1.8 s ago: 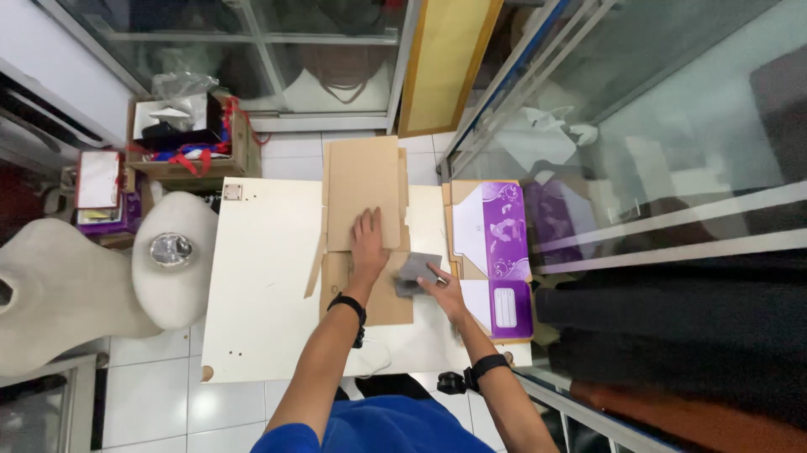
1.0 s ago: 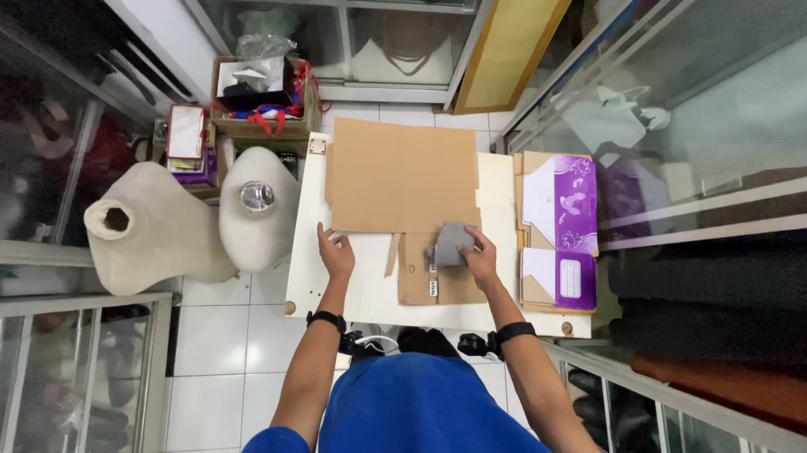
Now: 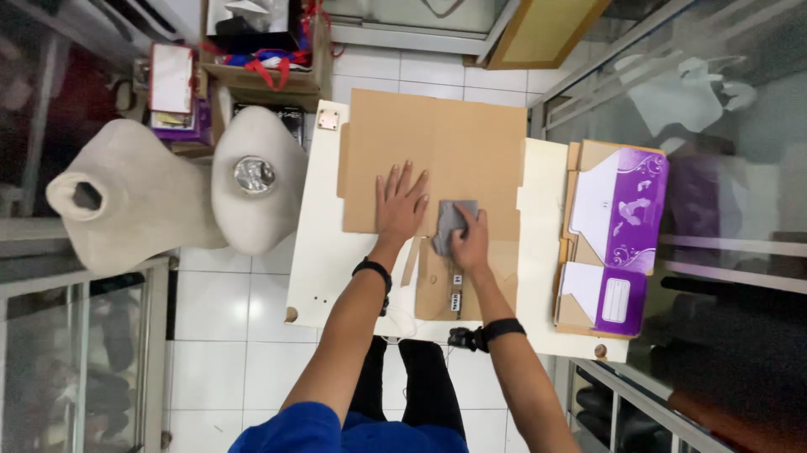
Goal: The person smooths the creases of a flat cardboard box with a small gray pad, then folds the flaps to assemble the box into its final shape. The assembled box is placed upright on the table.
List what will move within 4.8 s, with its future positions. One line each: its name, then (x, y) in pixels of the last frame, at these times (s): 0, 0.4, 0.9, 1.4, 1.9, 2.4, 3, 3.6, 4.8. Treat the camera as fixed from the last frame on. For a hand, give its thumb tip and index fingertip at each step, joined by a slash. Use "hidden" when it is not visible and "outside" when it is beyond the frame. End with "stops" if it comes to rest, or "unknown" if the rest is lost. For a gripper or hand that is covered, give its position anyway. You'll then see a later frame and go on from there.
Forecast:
small gray pad: (455, 226) (438, 248) (443, 172) (440, 126) (455, 222) (484, 223) (462, 179) (512, 145) (492, 127)
left hand: (426, 198)/(424, 172) (419, 210)/(422, 183) (416, 206)/(414, 178) (413, 205)/(412, 176) (418, 207)/(419, 179) (428, 199)/(420, 172) (435, 199)/(431, 171) (439, 194)/(433, 166) (447, 194)/(435, 164)
right hand: (461, 230)/(458, 204) (424, 253)/(440, 224) (434, 171)/(445, 143) (432, 123)/(435, 97) (445, 222)/(447, 196) (476, 220)/(488, 198) (450, 179)/(456, 149) (506, 138)/(520, 112) (486, 115)/(500, 94)

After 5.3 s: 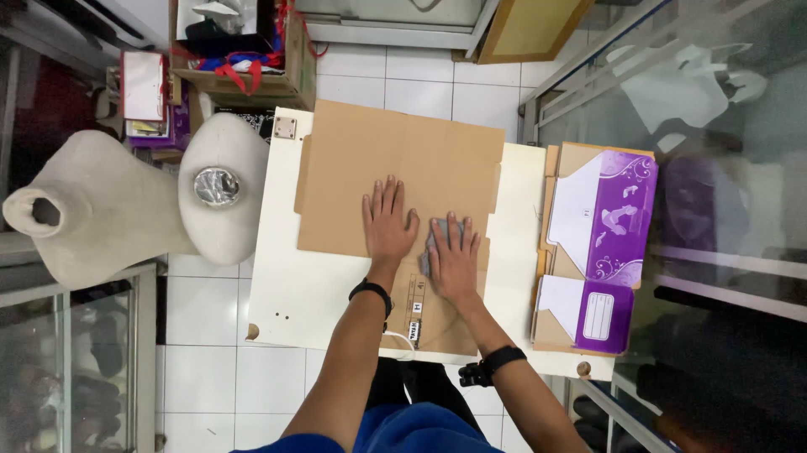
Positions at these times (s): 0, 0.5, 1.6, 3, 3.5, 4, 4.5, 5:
small gray pad: (444, 248) (474, 180) (448, 241) (344, 163) (330, 192) (310, 126) (321, 156) (311, 169)
left hand: (412, 211)/(398, 182) (416, 217)/(393, 179) (341, 257)/(300, 188) (329, 260)/(302, 186) (321, 255)/(298, 187) (321, 249)/(296, 182) (332, 253)/(295, 182) (331, 208)/(316, 155)
right hand: (432, 248)/(435, 219) (465, 176)/(473, 146) (438, 238)/(449, 212) (329, 161)/(342, 131) (311, 191)/(321, 158) (294, 114)/(299, 85) (314, 154)/(320, 121) (380, 212)/(389, 184)

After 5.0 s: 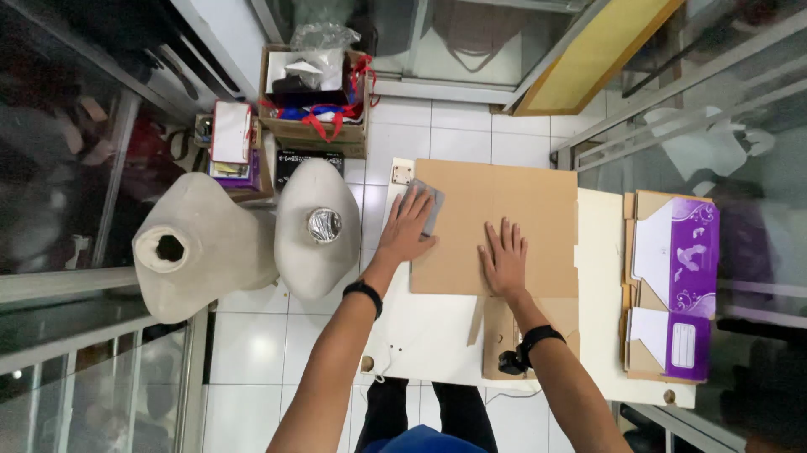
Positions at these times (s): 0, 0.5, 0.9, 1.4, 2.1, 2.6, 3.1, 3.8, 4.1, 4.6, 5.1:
brown cardboard box: (502, 254) (502, 254) (502, 254) (502, 254) (501, 245) (505, 243) (508, 243) (505, 241) (499, 245) (512, 244) (507, 185)
small gray pad: (422, 208) (415, 211) (413, 261) (467, 275) (441, 259) (396, 262) (412, 242) (469, 294) (463, 297) (476, 293) (471, 229)
left hand: (436, 243)/(429, 196) (434, 235)/(409, 191) (435, 280)/(405, 242) (481, 287)/(462, 256) (469, 277)/(461, 245) (416, 262)/(398, 241) (427, 247)/(419, 223) (485, 313)/(491, 286) (480, 318)/(486, 287) (491, 310)/(496, 282) (490, 239)/(486, 211)
right hand: (481, 247)/(489, 223) (484, 254)/(486, 231) (483, 253)/(483, 229) (503, 258)/(497, 233) (510, 245)/(503, 235) (503, 245)/(498, 239) (498, 243)/(494, 237) (518, 243)/(515, 232) (523, 280)/(521, 263) (536, 337)/(539, 312) (532, 273)/(536, 251)

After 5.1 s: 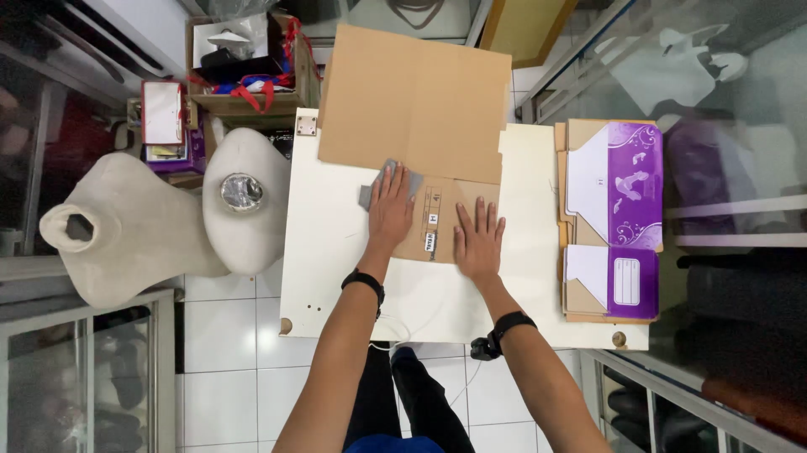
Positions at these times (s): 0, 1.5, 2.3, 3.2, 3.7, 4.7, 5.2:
brown cardboard box: (421, 136) (417, 138) (453, 119) (441, 120) (414, 126) stops
small gray pad: (391, 187) (403, 242) (435, 164) (467, 204) (460, 216) (458, 210) (437, 178)
left hand: (412, 197)/(404, 168) (419, 259)/(420, 230) (446, 182)/(452, 155) (417, 194)/(418, 167) (416, 224)/(413, 191) (424, 208)/(417, 177) (411, 202)/(413, 179)
right hand: (457, 227)/(460, 204) (475, 233)/(476, 212) (473, 229)/(479, 205) (469, 218)/(475, 208) (468, 222)/(469, 211) (434, 219)/(460, 194) (417, 193)/(426, 161)

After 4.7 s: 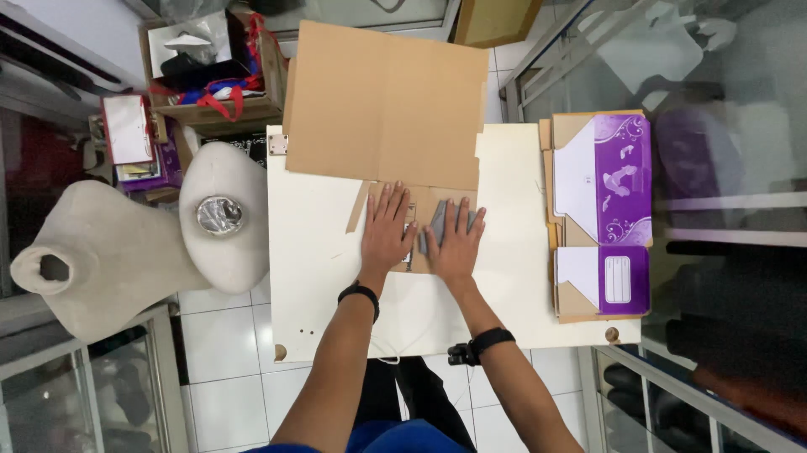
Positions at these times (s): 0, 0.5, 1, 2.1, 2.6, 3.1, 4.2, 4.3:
brown cardboard box: (396, 138) (396, 138) (396, 138) (406, 168) (408, 188) (403, 207) (351, 232) (354, 227)
small gray pad: (450, 228) (425, 197) (461, 236) (515, 332) stops
left hand: (415, 221)/(405, 189) (401, 215)/(401, 190) (404, 222)/(405, 192) (432, 268)/(407, 229) (447, 270)/(417, 240) (439, 233)/(404, 203) (331, 256)/(308, 211) (320, 251)/(305, 213)
right hand: (426, 230)/(452, 202) (406, 205)/(413, 170) (445, 232)/(463, 202) (471, 252)/(487, 222) (492, 239)/(487, 232) (467, 248)/(457, 245) (430, 258)/(430, 253) (440, 253)/(441, 249)

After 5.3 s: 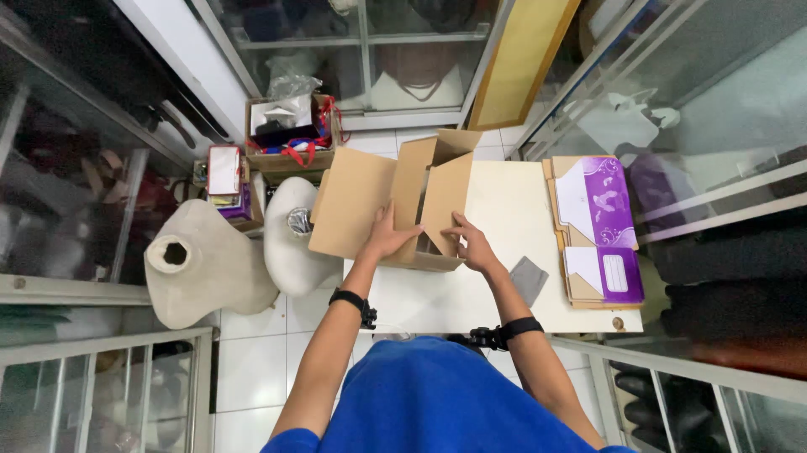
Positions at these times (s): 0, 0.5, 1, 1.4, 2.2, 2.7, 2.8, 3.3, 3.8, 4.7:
brown cardboard box: (411, 204) (414, 206) (414, 212) (415, 217) (418, 221) (415, 226) (418, 225) (419, 227) (418, 226) (438, 188)
left hand: (422, 229)/(392, 197) (436, 232)/(389, 200) (429, 214)/(394, 185) (434, 223)/(397, 196) (437, 226)/(405, 202) (434, 229)/(406, 210) (434, 230)/(407, 212) (435, 229)/(409, 214) (436, 227)/(409, 213) (452, 183)/(399, 156)
right hand: (461, 250)/(443, 231) (451, 254)/(459, 239) (453, 237)/(463, 243) (453, 235)/(462, 239) (459, 200)/(474, 179) (460, 173)/(464, 185) (456, 193)/(462, 203) (463, 196)/(478, 178) (461, 200)/(472, 181) (503, 173)/(493, 174)

